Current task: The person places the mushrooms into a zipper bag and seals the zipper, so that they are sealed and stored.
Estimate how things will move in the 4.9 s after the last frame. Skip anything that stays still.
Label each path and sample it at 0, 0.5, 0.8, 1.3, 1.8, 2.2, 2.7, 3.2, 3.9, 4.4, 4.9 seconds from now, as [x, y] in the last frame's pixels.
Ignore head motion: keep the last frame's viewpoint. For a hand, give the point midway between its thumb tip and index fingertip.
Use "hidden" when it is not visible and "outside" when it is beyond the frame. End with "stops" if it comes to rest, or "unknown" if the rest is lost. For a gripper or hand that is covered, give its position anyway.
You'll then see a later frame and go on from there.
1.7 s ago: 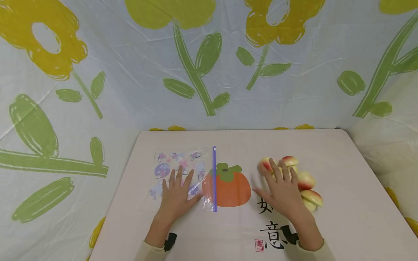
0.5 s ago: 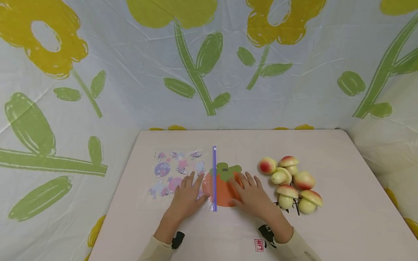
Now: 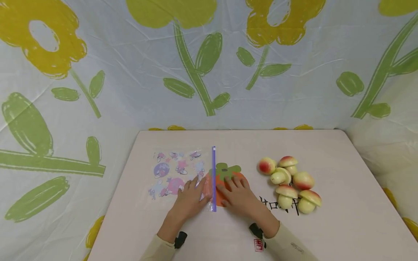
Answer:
left hand: [209, 188] [211, 187] [214, 187] [210, 186] [206, 184] [206, 181] [202, 177] [201, 178] [193, 174] [189, 171] [189, 168]

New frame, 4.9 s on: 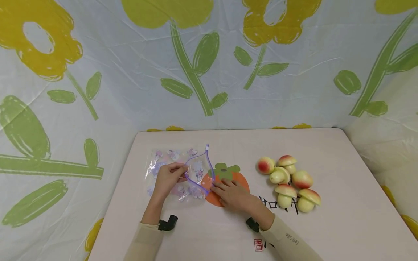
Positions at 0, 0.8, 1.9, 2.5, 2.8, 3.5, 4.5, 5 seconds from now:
red-capped toy mushroom: [308, 200] [308, 200] [308, 200] [308, 200] [308, 200] [308, 200] [313, 195] [299, 181]
left hand: [188, 168] [192, 170] [196, 171] stops
right hand: [215, 194] [215, 193] [223, 186] [264, 172] [292, 168] [317, 187] [317, 191] [302, 177]

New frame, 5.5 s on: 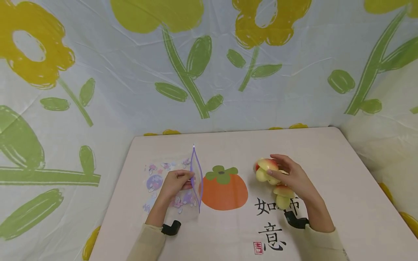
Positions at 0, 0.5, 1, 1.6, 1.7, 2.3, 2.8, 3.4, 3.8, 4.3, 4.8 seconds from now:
clear printed zipper bag with purple zip: [172, 184] [172, 184] [173, 183] [175, 184] [176, 184] [177, 184] [177, 184] [176, 182] [178, 181] stops
red-capped toy mushroom: [266, 170] [236, 162] [206, 164] [207, 171] [207, 173] [207, 177] [206, 178] [200, 176] stops
right hand: [271, 164] [239, 158] [208, 161] [207, 169] [207, 170] [206, 173] [206, 173] [207, 172] [207, 171] [208, 172] [215, 169]

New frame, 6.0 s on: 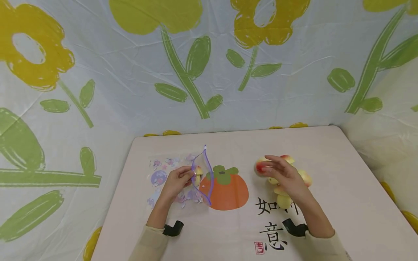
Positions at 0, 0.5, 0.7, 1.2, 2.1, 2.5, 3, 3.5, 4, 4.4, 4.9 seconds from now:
red-capped toy mushroom: [305, 178] [305, 178] [305, 178] [305, 178] [301, 180] [301, 179] [302, 179] [301, 174] [282, 172] [260, 169] [228, 170]
right hand: [268, 164] [295, 163] [305, 163] [310, 167] [306, 176] [304, 177] [305, 180] [305, 176] [286, 173] [263, 171] [232, 172]

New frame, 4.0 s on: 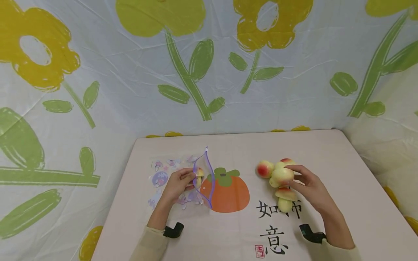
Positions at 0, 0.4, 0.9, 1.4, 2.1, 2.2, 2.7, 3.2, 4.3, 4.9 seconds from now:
red-capped toy mushroom: [283, 175] [261, 172] [230, 173] [214, 175] [205, 179] [205, 178] [201, 176] hidden hidden hidden
right hand: [287, 176] [264, 173] [233, 174] [215, 176] [212, 176] [212, 176] [209, 175] [207, 174] [243, 169] [273, 164]

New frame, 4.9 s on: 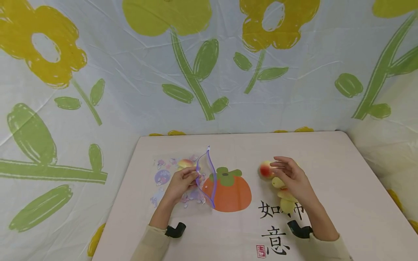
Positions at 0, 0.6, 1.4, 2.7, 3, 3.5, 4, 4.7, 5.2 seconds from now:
red-capped toy mushroom: [289, 168] [289, 168] [289, 168] [290, 168] [291, 168] [293, 163] [282, 161] [254, 165] [228, 169]
right hand: [276, 165] [302, 154] [299, 161] [297, 163] [298, 162] [299, 159] [289, 157] [258, 161] [231, 166]

